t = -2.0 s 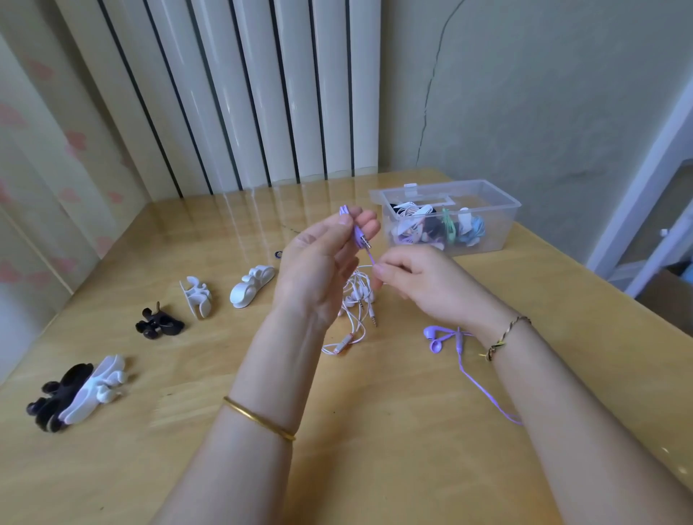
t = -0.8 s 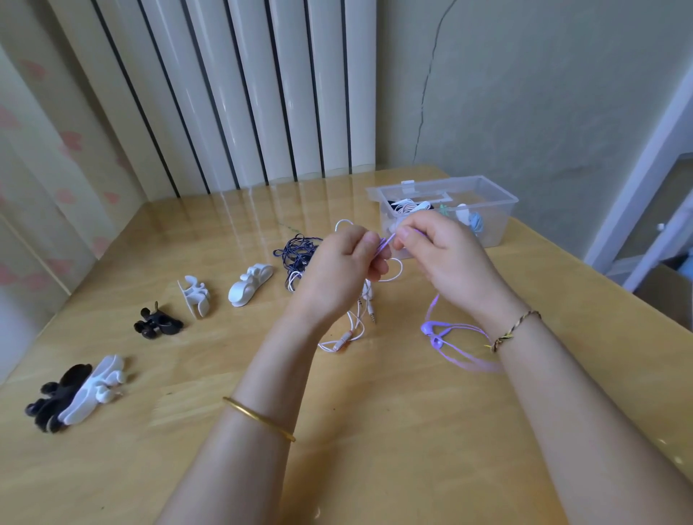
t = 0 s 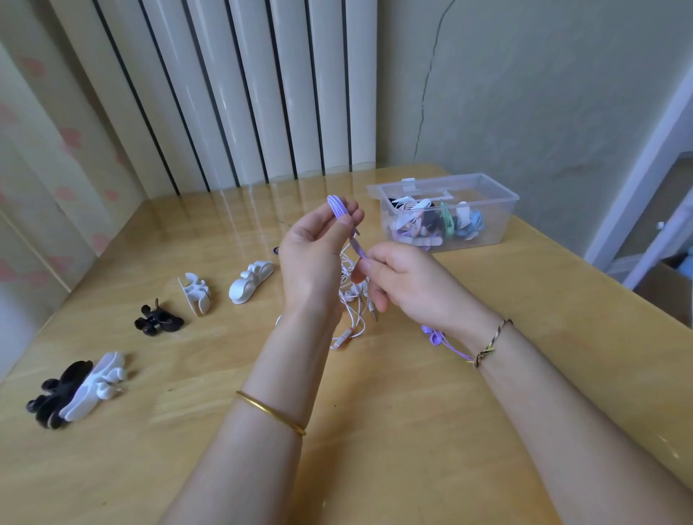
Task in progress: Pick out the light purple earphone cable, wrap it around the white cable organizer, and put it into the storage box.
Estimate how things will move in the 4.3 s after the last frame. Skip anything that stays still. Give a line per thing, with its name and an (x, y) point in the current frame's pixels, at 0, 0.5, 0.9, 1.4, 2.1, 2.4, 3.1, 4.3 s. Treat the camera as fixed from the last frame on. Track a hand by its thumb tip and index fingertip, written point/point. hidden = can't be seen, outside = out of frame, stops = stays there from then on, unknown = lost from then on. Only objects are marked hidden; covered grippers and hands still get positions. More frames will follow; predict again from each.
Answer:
light purple earphone cable: (346, 222) (398, 231) (365, 230) (397, 236) (381, 251) (377, 243) (317, 263) (246, 241)
left hand: (350, 219)/(356, 202) (384, 234)/(394, 251) (359, 209)/(380, 210) (386, 231)/(402, 259) (365, 242)/(377, 272) (368, 234)/(382, 254) (298, 248)/(312, 262) (237, 217)/(232, 225)
right hand: (362, 258)/(365, 282) (412, 213)/(409, 228) (378, 251)/(380, 273) (412, 212)/(411, 228) (377, 245)/(374, 251) (375, 232)/(372, 231) (316, 256)/(306, 264) (250, 230)/(239, 237)

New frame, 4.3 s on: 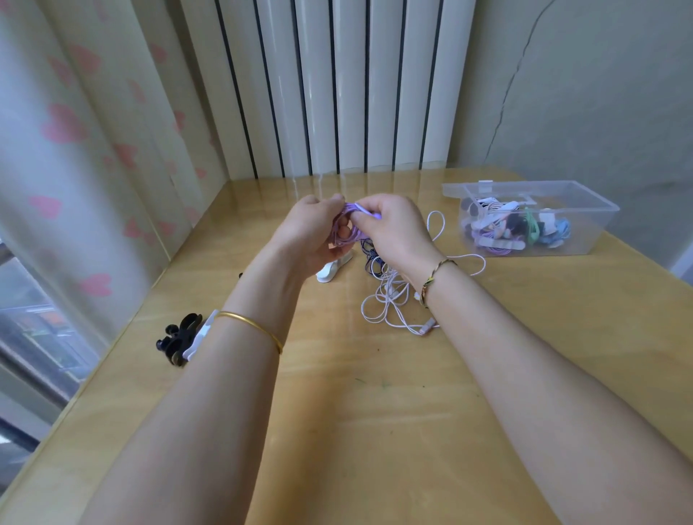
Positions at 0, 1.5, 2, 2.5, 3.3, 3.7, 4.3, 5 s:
light purple earphone cable: (349, 223) (489, 217) (487, 216) (513, 215) (486, 245) stops
white cable organizer: (332, 267) (473, 235) (470, 234) (469, 221) (460, 250) (454, 248) (449, 249) (469, 254)
left hand: (343, 200)/(340, 207) (511, 267)/(477, 250) (500, 240)/(466, 241) (483, 229)/(475, 220) (490, 258)/(466, 243) (479, 258)/(462, 246) (476, 258)/(469, 236) (483, 239)/(477, 243)
right hand: (354, 213)/(343, 219) (488, 220)/(485, 220) (479, 229)/(479, 227) (500, 221)/(503, 223) (490, 235)/(481, 245) (494, 228)/(483, 237) (480, 235)/(471, 248) (479, 235)/(473, 246)

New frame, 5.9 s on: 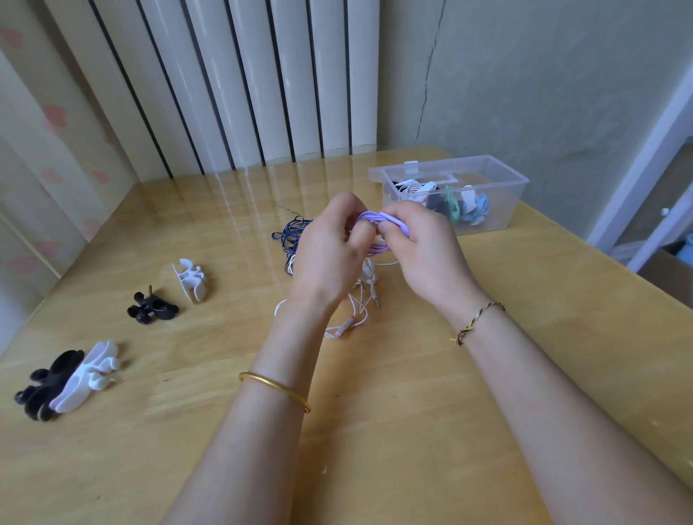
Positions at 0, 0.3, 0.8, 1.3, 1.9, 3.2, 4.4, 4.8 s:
light purple earphone cable: (378, 229) (382, 229) (381, 225) (382, 226) (377, 220) (380, 219) (377, 224) (398, 218)
left hand: (366, 218)/(368, 225) (373, 224)/(370, 223) (369, 218)/(377, 218) (371, 224)/(375, 221) (367, 212)/(367, 207) (355, 214)/(352, 188) (349, 222)/(367, 211) (379, 225)/(376, 207)
right hand: (383, 219)/(370, 221) (390, 218)/(375, 215) (393, 221)/(373, 204) (391, 222)/(377, 204) (389, 217)/(377, 201) (386, 215)/(383, 196) (383, 228)/(376, 209) (386, 224)/(390, 206)

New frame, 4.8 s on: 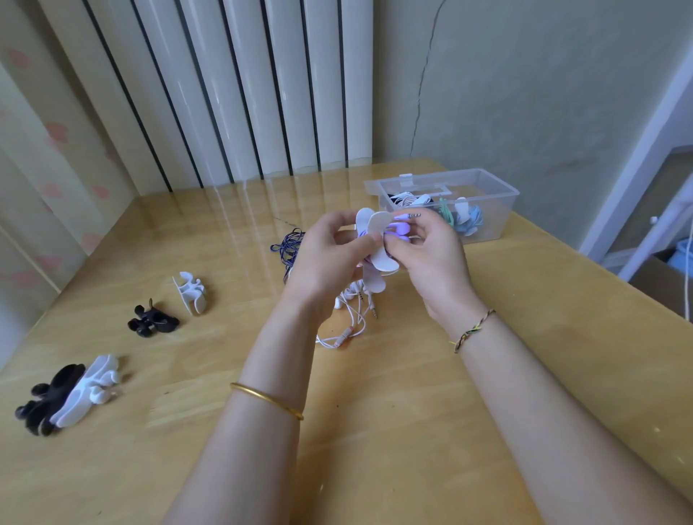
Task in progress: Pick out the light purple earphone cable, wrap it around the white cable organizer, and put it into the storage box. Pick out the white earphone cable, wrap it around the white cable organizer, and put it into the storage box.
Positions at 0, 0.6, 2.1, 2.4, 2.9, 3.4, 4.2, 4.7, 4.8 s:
light purple earphone cable: (394, 231) (394, 247) (422, 224) (432, 181) (451, 186) (460, 212) stops
white cable organizer: (376, 245) (377, 251) (414, 214) (431, 177) (443, 184) (450, 197) stops
white earphone cable: (355, 302) (355, 302) (355, 302) (355, 302) (355, 302) (355, 302) (334, 289) (343, 254) (350, 259)
tangled white and pinkish earphones: (343, 330) (343, 330) (343, 330) (343, 330) (343, 330) (343, 330) (325, 322) (308, 276) (309, 274)
left hand: (376, 237)/(372, 220) (382, 245)/(389, 244) (394, 213)/(400, 218) (412, 174)/(415, 171) (417, 174)/(418, 182) (398, 164)/(410, 163) (314, 285)/(321, 273) (268, 241)/(279, 231) (261, 247)/(273, 236)
right hand: (382, 236)/(385, 219) (385, 217)/(385, 222) (436, 200)/(446, 208) (452, 180)/(452, 174) (478, 178)/(473, 178) (478, 179)/(476, 184) (323, 276)/(337, 271) (403, 211)/(402, 215) (418, 218)/(424, 220)

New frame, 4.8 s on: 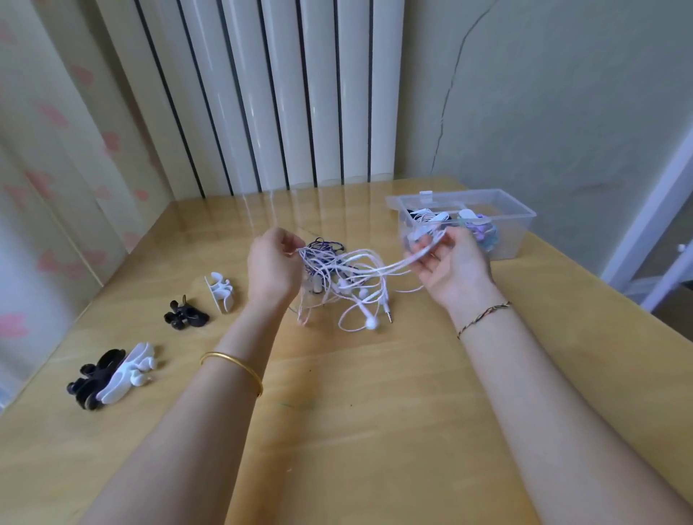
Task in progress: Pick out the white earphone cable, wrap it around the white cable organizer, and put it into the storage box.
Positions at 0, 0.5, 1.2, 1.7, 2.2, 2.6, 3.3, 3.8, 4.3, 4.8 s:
white earphone cable: (368, 270) (381, 297) (408, 293) (387, 282) (382, 282) (386, 270) (425, 290) (389, 275) (405, 274) (415, 285)
tangled white and pinkish earphones: (330, 281) (345, 305) (360, 325) (349, 293) (347, 307) (345, 304) (381, 312) (351, 290) (343, 299) (352, 308)
left hand: (288, 254)/(300, 245) (308, 271)/(322, 269) (394, 313)/(389, 287) (360, 246)/(361, 253) (374, 247)/(379, 249) (364, 254)/(366, 264) (398, 298)/(393, 287) (307, 232)/(323, 226) (301, 261)/(323, 258) (367, 283)/(368, 285)
right hand: (436, 235)/(441, 237) (410, 291)/(420, 286) (436, 220)/(427, 213) (465, 292)/(455, 294) (386, 253)/(394, 251) (418, 204)/(422, 208) (429, 188)/(434, 191) (433, 241)/(434, 252) (446, 210)/(449, 214) (407, 217)/(406, 207)

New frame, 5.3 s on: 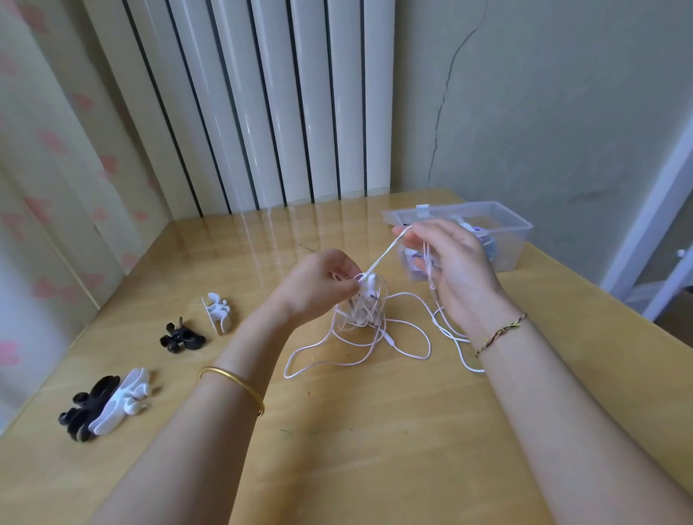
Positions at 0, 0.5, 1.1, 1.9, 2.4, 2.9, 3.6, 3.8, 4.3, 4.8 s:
white earphone cable: (401, 271) (398, 292) (388, 287) (392, 269) (411, 264) (393, 270) (394, 271) (399, 272) (441, 296) (451, 314)
tangled white and pinkish earphones: (360, 311) (362, 308) (359, 312) (368, 312) (363, 310) (362, 325) (366, 333) (366, 333) (371, 345) (366, 340)
left hand: (356, 282)/(359, 278) (316, 262)/(338, 256) (303, 282)/(324, 269) (341, 268)/(348, 254) (304, 279)/(317, 271) (369, 265)/(376, 254) (351, 248)/(362, 246) (354, 244)/(358, 248) (377, 326)/(378, 317) (386, 305)/(393, 287)
right hand: (405, 230)/(407, 235) (396, 258)/(398, 259) (394, 270)/(393, 271) (400, 246)/(403, 253) (437, 232)/(438, 234) (398, 237)/(396, 243) (396, 244)/(389, 248) (394, 244)/(386, 246) (431, 250)/(427, 258) (447, 257)/(444, 268)

